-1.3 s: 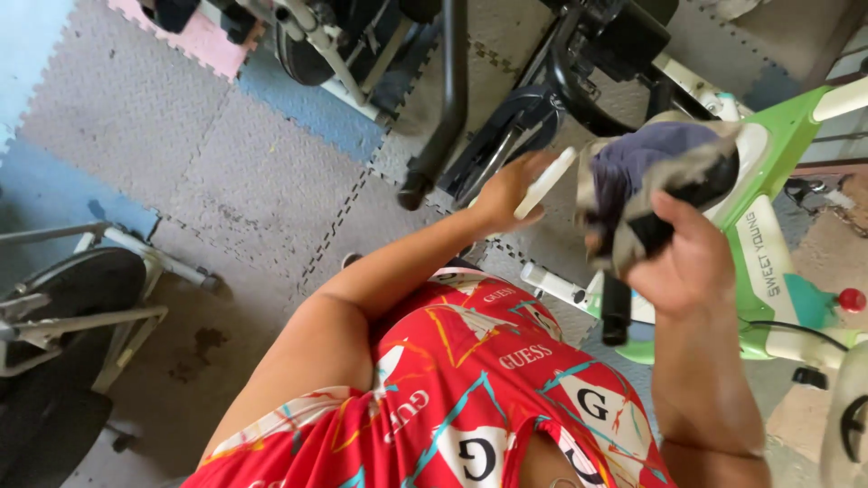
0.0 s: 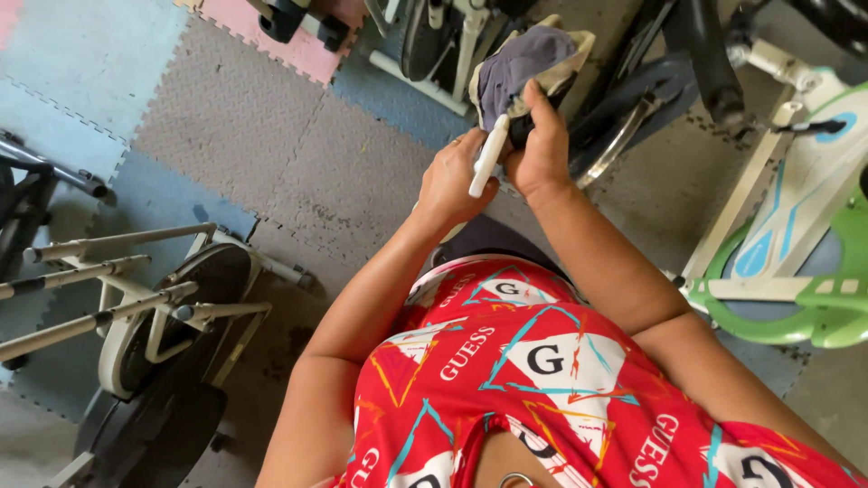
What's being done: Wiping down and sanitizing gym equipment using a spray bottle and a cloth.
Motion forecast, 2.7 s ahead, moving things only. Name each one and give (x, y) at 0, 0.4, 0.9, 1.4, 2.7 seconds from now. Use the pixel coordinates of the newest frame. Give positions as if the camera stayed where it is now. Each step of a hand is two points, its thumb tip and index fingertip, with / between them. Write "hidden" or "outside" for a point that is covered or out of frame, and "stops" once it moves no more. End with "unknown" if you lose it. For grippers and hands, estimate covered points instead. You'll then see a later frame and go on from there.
white spray bottle: (484, 163) (456, 47) outside outside outside
purple and beige cloth: (526, 70) outside outside outside outside
left hand: (491, 179)/(490, 143) (476, 57)/outside outside outside outside
right hand: (535, 84)/(524, 73) outside outside outside outside

